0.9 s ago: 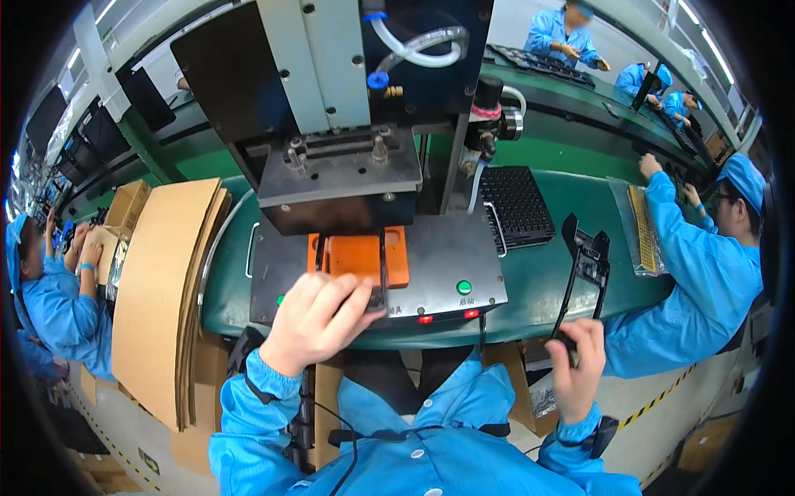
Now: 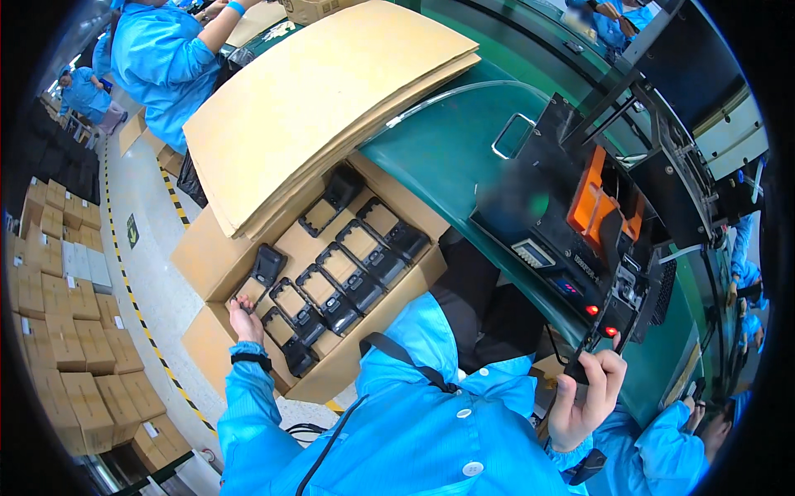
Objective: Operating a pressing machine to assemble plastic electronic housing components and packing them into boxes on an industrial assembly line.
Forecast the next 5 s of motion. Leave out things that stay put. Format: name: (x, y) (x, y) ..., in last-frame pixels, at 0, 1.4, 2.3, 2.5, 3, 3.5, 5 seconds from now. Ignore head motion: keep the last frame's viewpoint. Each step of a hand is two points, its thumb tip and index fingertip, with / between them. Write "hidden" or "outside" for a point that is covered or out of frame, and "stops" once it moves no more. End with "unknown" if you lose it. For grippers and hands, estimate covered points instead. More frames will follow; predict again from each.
black plastic housing frame: (257, 278) (277, 264) (277, 264) (277, 264) (277, 264) (277, 264) hidden
black plastic housing frame: (612, 310) (621, 226) (608, 236) stops
flat cardboard sheet: (311, 102) (311, 102) (311, 102) (311, 102) (311, 102) (306, 71) (319, 276)
left hand: (232, 297)/(239, 295) (472, 248)/(488, 233) (512, 242)/(535, 190) (398, 203)/(398, 162) (222, 183)/(211, 184) (187, 174)/(176, 152) (294, 359)/(273, 338)
right hand: (558, 376)/(582, 359) (579, 243)/(596, 234) (591, 305)/(626, 275) (605, 346)/(629, 320) (565, 333)/(578, 311) (547, 336)/(558, 315) (416, 245)/(424, 225)

